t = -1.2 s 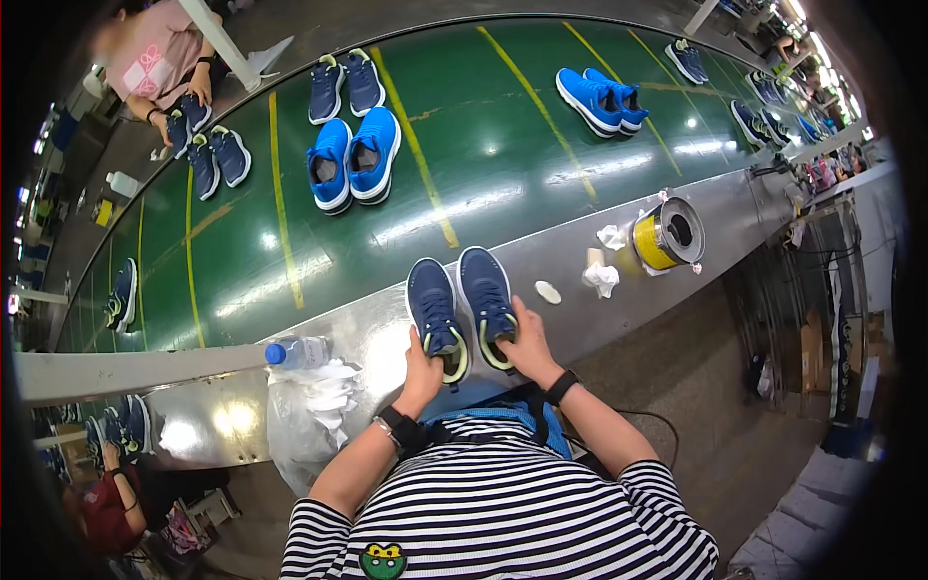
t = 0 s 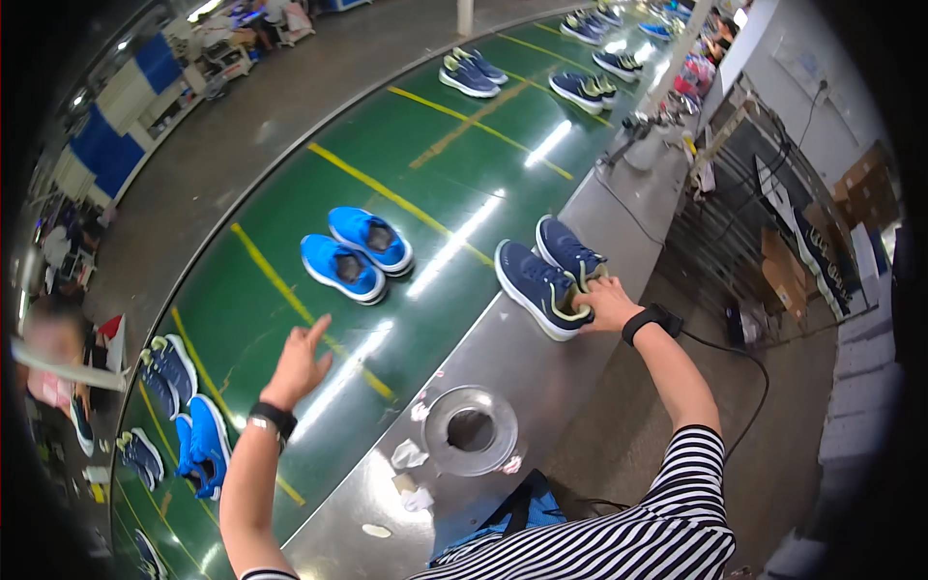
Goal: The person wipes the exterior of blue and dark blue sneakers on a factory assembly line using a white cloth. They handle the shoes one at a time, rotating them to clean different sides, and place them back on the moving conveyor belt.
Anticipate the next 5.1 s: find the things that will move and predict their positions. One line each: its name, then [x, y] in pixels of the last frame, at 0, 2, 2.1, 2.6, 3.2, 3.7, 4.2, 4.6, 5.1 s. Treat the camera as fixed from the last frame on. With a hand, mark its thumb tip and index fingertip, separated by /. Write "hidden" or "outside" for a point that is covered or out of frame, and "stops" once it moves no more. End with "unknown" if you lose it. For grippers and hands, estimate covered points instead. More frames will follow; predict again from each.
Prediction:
navy sneaker with lime lining (right foot): [571, 257] [561, 278] stops
bright blue sneaker (left foot): [342, 270] [315, 560] [317, 558] [317, 564] [327, 569] outside [313, 576] [324, 577] [313, 579]
bright blue sneaker (right foot): [371, 239] [371, 239] [371, 239] [399, 485] [404, 491] [399, 490] [383, 489] [394, 484] [399, 462]
left hand: [328, 359]/[325, 318] outside/[311, 571] outside/[313, 565] outside/[329, 569] outside/[331, 567] outside/[299, 578] outside/[307, 575] outside/[316, 564] [297, 577]/[313, 564]
right hand: [583, 330]/[579, 309] [389, 537]/[370, 511] [386, 551]/[368, 521] [381, 546]/[370, 530] [387, 550]/[377, 539] [375, 565]/[355, 535] [373, 567]/[341, 540] [359, 541]/[353, 520] [354, 523]/[358, 520]

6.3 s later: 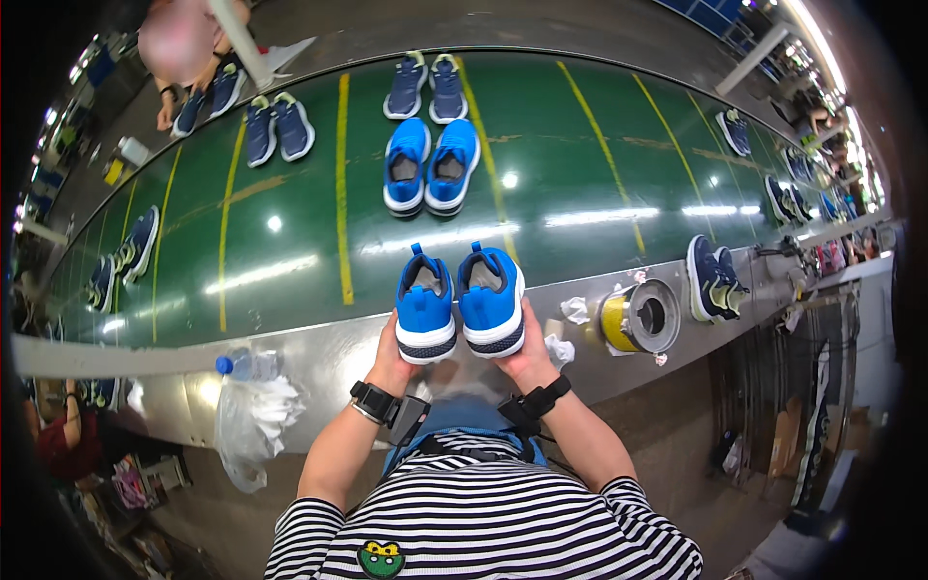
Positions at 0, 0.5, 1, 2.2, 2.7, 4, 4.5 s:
bright blue sneaker (left foot): [425, 304] [515, 220] [562, 185] stops
bright blue sneaker (right foot): [492, 300] [576, 235] [600, 236] [558, 250] [371, 334] [374, 342] [370, 343]
small white oval cleaning pad: [525, 340] [525, 340] [525, 340] [525, 340] [525, 340] [427, 341] [425, 353]
left hand: [405, 302]/[427, 298] [489, 218]/[515, 220] [538, 210]/[530, 194] [552, 255]/[553, 226] [401, 366]/[388, 352] [401, 338]/[391, 348] [402, 342]/[387, 342]
right hand: [523, 295]/[491, 290] [595, 246]/[579, 231] [618, 251]/[602, 233] [576, 266]/[550, 246] [538, 360]/[540, 356] [425, 344]/[426, 354] [423, 352]/[424, 360]

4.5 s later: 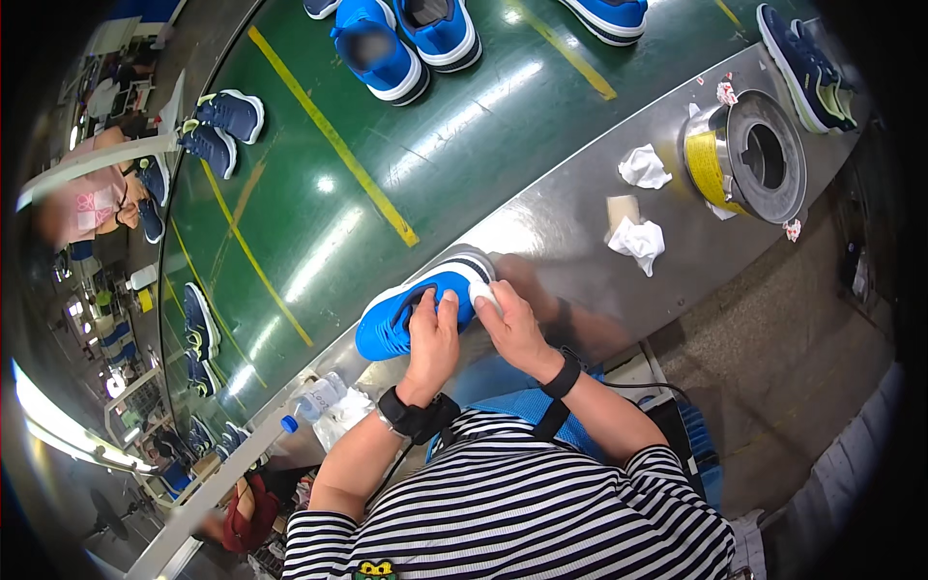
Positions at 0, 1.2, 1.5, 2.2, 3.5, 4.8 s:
bright blue sneaker (right foot): [418, 307] [419, 308] [419, 306] [417, 308] [402, 326] [424, 358]
small white oval cleaning pad: [481, 294] [473, 289] [476, 290] [476, 271] [558, 263] [561, 276]
left hand: [450, 292]/[440, 289] [448, 291]/[433, 287] [445, 289]/[431, 283] [447, 291]/[434, 285] [382, 330]/[397, 316] [422, 357]/[443, 355]
right hand: [479, 294]/[488, 297] [470, 291]/[481, 297] [472, 292]/[482, 300] [472, 282]/[482, 289] [552, 275]/[558, 250] [462, 384]/[476, 325]

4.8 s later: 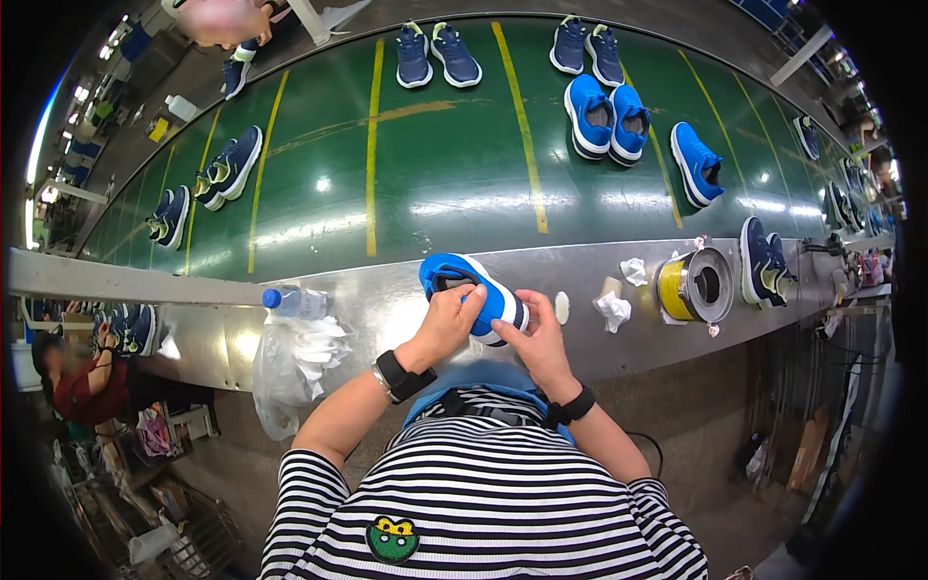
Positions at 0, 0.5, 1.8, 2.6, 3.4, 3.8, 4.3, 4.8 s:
bright blue sneaker (right foot): [473, 296] [528, 281] [822, 345] [814, 336] [825, 304] [826, 293] [822, 283] [787, 273]
left hand: [483, 288]/[482, 304] [554, 293]/[542, 306] [832, 335]/[820, 346] [818, 314]/[815, 332] [830, 291]/[824, 301] [830, 284]/[823, 295] [825, 284]/[818, 289] [789, 323]/[791, 308]
right hand: [496, 324]/[516, 295] [555, 326]/[575, 294] [820, 360]/[824, 356] [818, 344]/[824, 337] [828, 312]/[827, 300] [831, 306]/[827, 291] [815, 287]/[820, 285] [805, 270]/[812, 265]

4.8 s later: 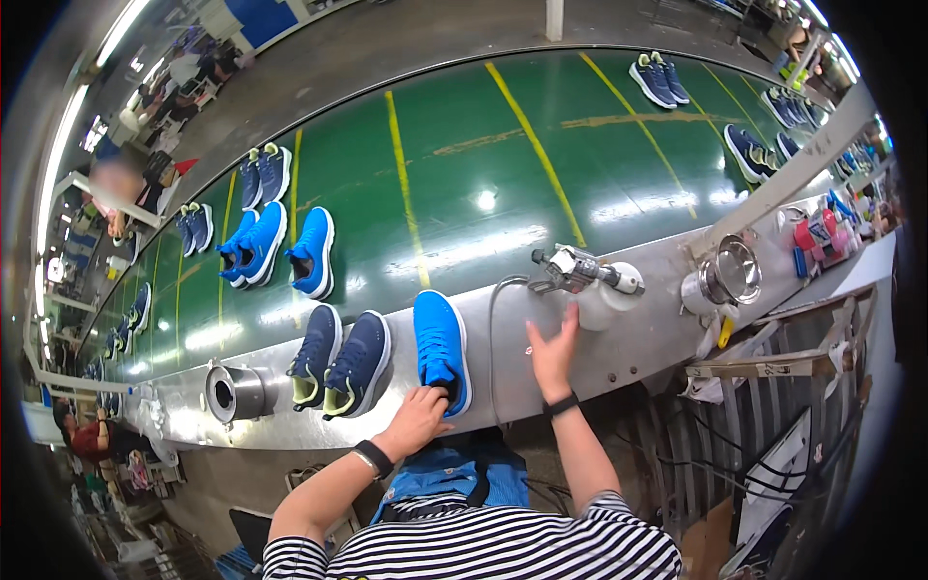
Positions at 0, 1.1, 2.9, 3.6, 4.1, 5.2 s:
bright blue sneaker (right foot): [441, 348] [475, 380] [564, 466] [558, 466] [557, 466] [551, 473]
spray gun with white bottle: [592, 284] [621, 408] outside stops
left hand: [447, 426]/[447, 404] [461, 408]/[461, 390] [555, 484]/[566, 473] [548, 483]/[559, 473] [546, 483]/[555, 474] [540, 490]/[549, 480]
right hand: [534, 321]/[570, 304] [598, 431]/[611, 431] outside stops

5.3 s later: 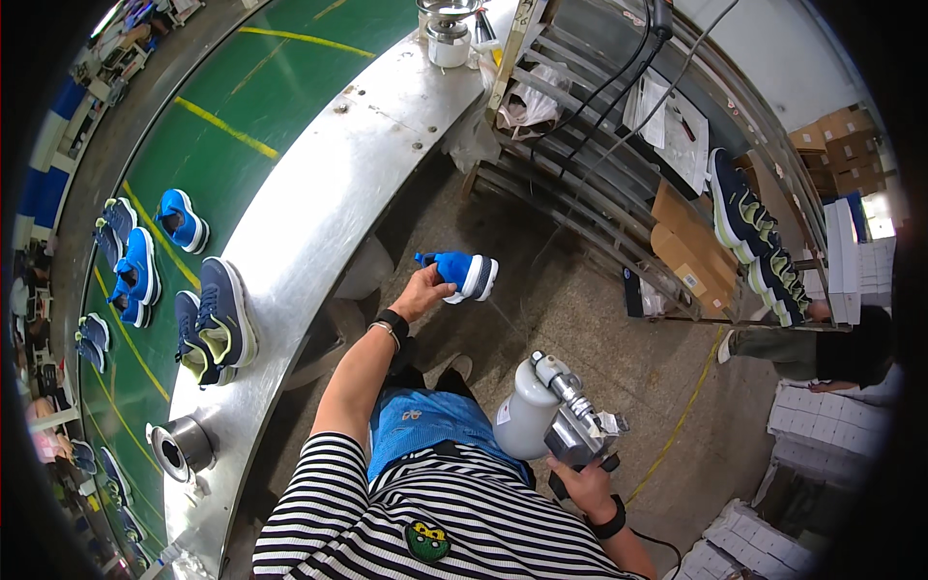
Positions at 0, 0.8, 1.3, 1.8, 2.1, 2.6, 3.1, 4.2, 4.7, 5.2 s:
bright blue sneaker (right foot): [464, 275] [461, 279] [300, 255] [226, 268] [221, 159] [200, 156] stops
pair of bright blue sneakers: [135, 277] [135, 277] [135, 277] [135, 277] [135, 277] [135, 277] [151, 253] [99, 479] [142, 517] [164, 496]
spray gun with white bottle: [557, 410] [564, 408] [439, 167] [354, 111] [356, 106] [301, 139] [333, 100] [307, 108] stops
left hand: [457, 286]/[459, 273] [452, 292]/[456, 280] [334, 317]/[332, 297] [273, 326]/[270, 321] [252, 206]/[252, 202] [163, 265]/[156, 245] [166, 290]/[158, 282] [152, 509]/[139, 514] [176, 528]/[170, 533] [192, 506]/[186, 507]

